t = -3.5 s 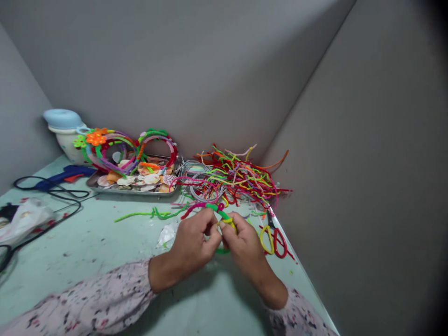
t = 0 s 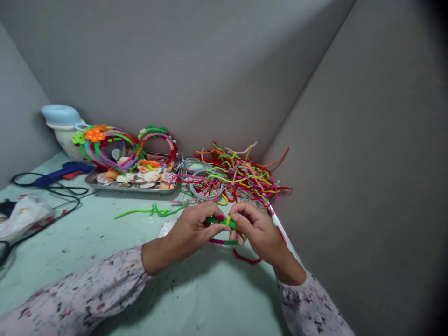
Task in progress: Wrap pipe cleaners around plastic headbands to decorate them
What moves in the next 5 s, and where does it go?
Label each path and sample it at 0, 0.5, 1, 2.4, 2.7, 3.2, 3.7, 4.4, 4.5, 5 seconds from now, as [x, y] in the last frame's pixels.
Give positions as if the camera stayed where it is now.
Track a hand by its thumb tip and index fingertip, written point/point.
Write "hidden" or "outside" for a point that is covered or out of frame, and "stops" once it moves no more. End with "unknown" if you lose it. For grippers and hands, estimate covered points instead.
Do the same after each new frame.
multicolored fuzzy headband: [227, 223] [226, 220] [227, 221] [229, 222] [230, 224] [225, 230] [225, 228] [230, 258] [229, 257] [228, 246]
short yellow pipe cleaner: [228, 220] [228, 217] [226, 216] [227, 218] [227, 219] [227, 224] [228, 225] [227, 249] [227, 249] [228, 241]
left hand: [228, 226]/[220, 227] [230, 226]/[222, 232] [226, 215]/[223, 230] [227, 225]/[224, 226] [226, 225]/[222, 227] [222, 226]/[222, 228] [222, 229]/[222, 230] [221, 253]/[217, 254] [221, 253]/[216, 253] [219, 243]/[219, 245]
right hand: [231, 214]/[230, 219] [232, 213]/[229, 215] [230, 214]/[226, 217] [231, 215]/[228, 218] [231, 217]/[227, 216] [232, 224]/[232, 228] [233, 227]/[229, 220] [231, 248]/[222, 250] [231, 248]/[222, 250] [235, 240]/[232, 245]

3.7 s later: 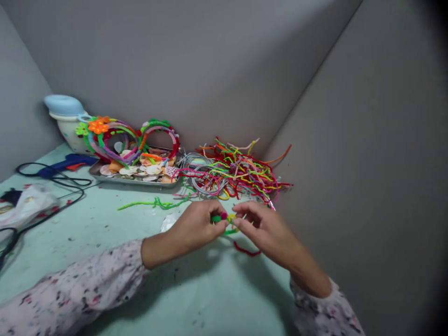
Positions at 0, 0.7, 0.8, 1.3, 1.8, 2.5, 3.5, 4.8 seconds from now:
multicolored fuzzy headband: [227, 221] [232, 250] [231, 250] [230, 239] [235, 239] [235, 235] [228, 208] [225, 208]
short yellow pipe cleaner: [230, 218] [229, 242] [229, 241] [230, 234] [232, 230] hidden [226, 204] [222, 204]
left hand: [225, 222]/[224, 223] [223, 245]/[219, 246] [223, 245]/[218, 245] [221, 236]/[220, 238] [226, 234]/[223, 233] [229, 233]/[227, 235] [225, 210]/[222, 212] [222, 209]/[219, 215]
right hand: [235, 221]/[231, 214] [233, 241]/[224, 242] [233, 240]/[224, 242] [236, 233]/[234, 238] [237, 224]/[238, 231] [229, 222]/[228, 222] [233, 210]/[227, 206] [228, 208]/[223, 203]

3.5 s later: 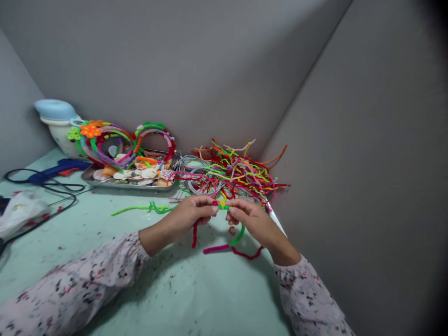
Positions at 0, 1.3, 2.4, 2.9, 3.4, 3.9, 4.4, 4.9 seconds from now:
short yellow pipe cleaner: [223, 203] [218, 204] [213, 202] [217, 201] [220, 202] [221, 205] stops
short purple pipe cleaner: hidden hidden hidden [248, 191] [234, 216] [228, 217] stops
left hand: [221, 210]/[219, 212] [218, 209]/[216, 215] [208, 211]/[207, 210] [216, 212]/[216, 208] [222, 212]/[222, 206] [226, 216]/[223, 208] stops
right hand: [230, 210]/[224, 206] [225, 208]/[219, 203] [243, 212]/[242, 215] [252, 196]/[250, 189] [233, 209]/[228, 205] [228, 208]/[223, 202] [229, 212]/[223, 202] [229, 212]/[222, 202]

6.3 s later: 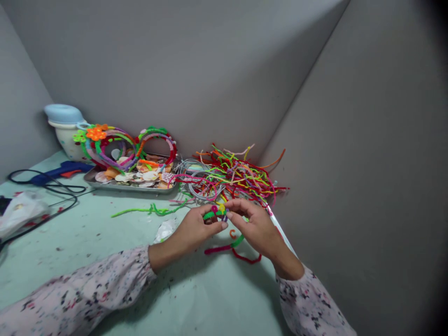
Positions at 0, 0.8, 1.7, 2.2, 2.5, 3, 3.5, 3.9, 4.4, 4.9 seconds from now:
left hand: [226, 224]/[225, 218] [226, 223]/[224, 225] [226, 224]/[221, 230] [223, 222]/[223, 223] [221, 226]/[222, 226] [220, 223]/[220, 223] [221, 219]/[216, 226] [220, 220]/[215, 226] [220, 222]/[215, 229] [221, 226]/[218, 231]
right hand: [228, 214]/[224, 207] [225, 214]/[223, 208] [225, 217]/[221, 209] [225, 214]/[224, 208] [226, 213]/[225, 211] [226, 210]/[225, 210] [225, 210]/[225, 210] [223, 213]/[223, 211] [224, 219]/[221, 219] [226, 224]/[228, 227]

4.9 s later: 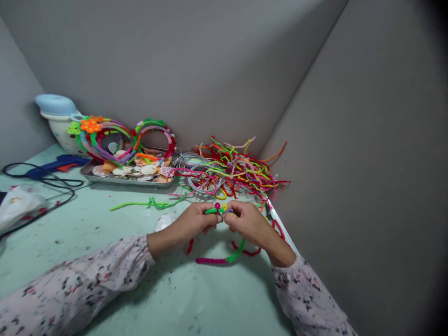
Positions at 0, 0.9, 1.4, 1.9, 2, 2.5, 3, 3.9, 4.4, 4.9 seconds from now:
multicolored fuzzy headband: [221, 211] [223, 201] [221, 201] [221, 199] [221, 199] [218, 198] [219, 197] [219, 199] [217, 201] [220, 198]
short yellow pipe cleaner: [224, 207] [231, 201] [228, 200] [226, 199] [227, 199] [226, 198] [227, 198] [225, 198] [224, 200] [228, 199]
left hand: [221, 218]/[218, 223] [220, 216]/[222, 212] [218, 212]/[220, 211] [217, 211]/[219, 212] [217, 210]/[219, 212] [219, 210]/[216, 217] [221, 210]/[219, 216] [214, 213]/[217, 215] [215, 213]/[212, 222] [220, 214]/[217, 223]
right hand: [226, 216]/[227, 220] [228, 211]/[230, 218] [224, 211]/[227, 218] [224, 209]/[226, 216] [223, 209]/[225, 216] [223, 209]/[227, 215] [224, 208]/[228, 214] [220, 209]/[223, 215] [223, 213]/[225, 217] [225, 210]/[227, 216]

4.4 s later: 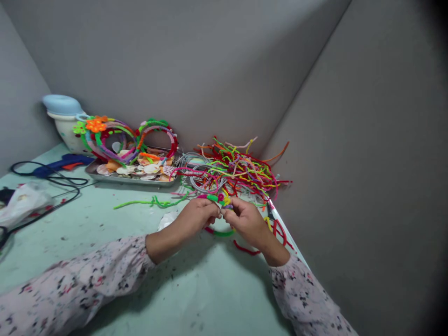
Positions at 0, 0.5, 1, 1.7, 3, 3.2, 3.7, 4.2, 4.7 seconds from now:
left hand: [217, 212]/[214, 221] [222, 213]/[219, 222] [219, 212]/[222, 211] [220, 206]/[219, 213] [221, 209]/[222, 213] [224, 208]/[222, 213] [227, 213]/[223, 220] [221, 211]/[223, 209] [222, 209]/[222, 213]

